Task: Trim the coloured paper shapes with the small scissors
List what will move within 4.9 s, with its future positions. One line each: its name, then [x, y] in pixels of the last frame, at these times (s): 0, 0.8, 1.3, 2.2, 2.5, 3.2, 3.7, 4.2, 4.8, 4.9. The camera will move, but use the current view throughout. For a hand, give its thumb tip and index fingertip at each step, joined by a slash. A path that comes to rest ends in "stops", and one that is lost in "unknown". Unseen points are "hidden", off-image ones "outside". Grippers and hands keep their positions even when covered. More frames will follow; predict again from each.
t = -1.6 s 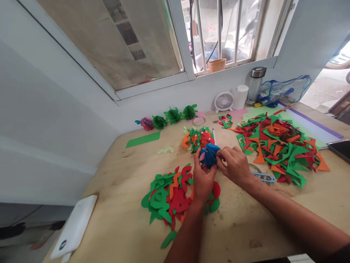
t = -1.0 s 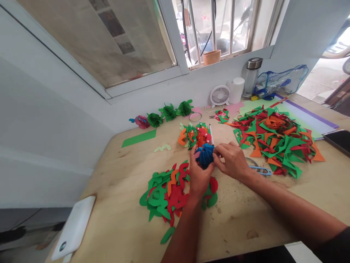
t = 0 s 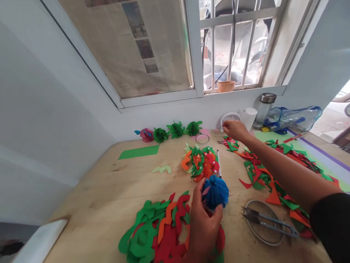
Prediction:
small pink paper cutout: hidden hidden hidden [232, 181] [232, 181] [227, 187] [229, 182] stops
right hand: [224, 129]/[223, 130] [212, 131]/[213, 132] [215, 128]/[213, 128] [233, 179]/[233, 180] [234, 180]/[234, 181] [231, 187]/[228, 189] [233, 184]/[230, 188] [233, 184]/[230, 186] [231, 187]/[231, 190] [232, 186]/[233, 190]

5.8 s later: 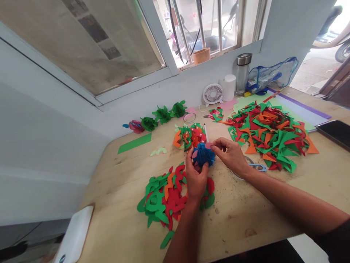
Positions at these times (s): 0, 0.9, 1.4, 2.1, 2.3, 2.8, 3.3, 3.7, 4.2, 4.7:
small pink paper cutout: [208, 145] [208, 146] [207, 146] [208, 146] [209, 146] [209, 147] [209, 147] [209, 147] [212, 152] [211, 153]
left hand: [206, 163]/[193, 148] [205, 164]/[195, 148] [204, 165]/[194, 148] [204, 164]/[194, 147] [204, 164]/[194, 147] [204, 164]/[194, 147] [204, 164]/[195, 147] [205, 166]/[196, 148] [206, 167]/[199, 148] [205, 167]/[200, 147]
right hand: [213, 147]/[212, 150] [211, 148]/[211, 150] [211, 149]/[210, 151] [212, 148]/[213, 151] [213, 149]/[213, 152] [213, 150]/[213, 154] [211, 151]/[209, 148] [212, 144]/[207, 151] [212, 144]/[205, 152] [210, 147]/[203, 154]

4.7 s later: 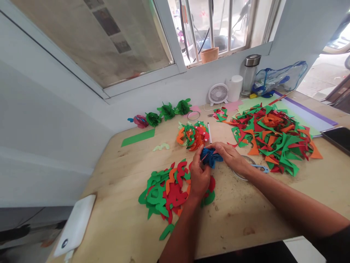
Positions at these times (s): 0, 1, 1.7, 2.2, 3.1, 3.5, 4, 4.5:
small pink paper cutout: [215, 151] [212, 144] [210, 146] [215, 145] [212, 141] [216, 142] [212, 142] [212, 142]
left hand: [207, 164]/[204, 145] [211, 162]/[200, 145] [211, 160]/[200, 145] [215, 162]/[204, 145] [212, 162]/[203, 147] stops
right hand: [215, 145]/[206, 152] [222, 152]/[218, 151] [215, 160]/[214, 156] [218, 153]/[217, 155] [221, 155]/[219, 149] [226, 152]/[223, 149] [226, 156]/[226, 155] [224, 159]/[224, 159]

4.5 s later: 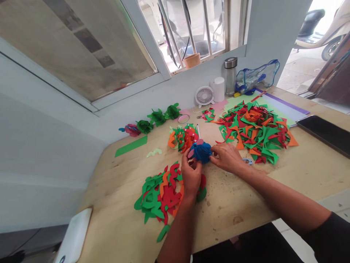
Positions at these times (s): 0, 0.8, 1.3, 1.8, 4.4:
right hand: [212, 156]/[213, 156] [212, 154]/[213, 157] [211, 155]/[212, 157] [211, 154]/[213, 158] [218, 140]/[217, 146]

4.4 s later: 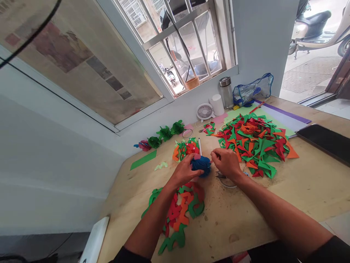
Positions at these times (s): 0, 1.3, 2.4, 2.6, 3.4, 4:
blue honeycomb paper ball: hidden [204, 164] [185, 124] [187, 119] stops
small pink paper cutout: hidden [201, 154] [183, 115] [185, 110] [191, 111] [187, 113]

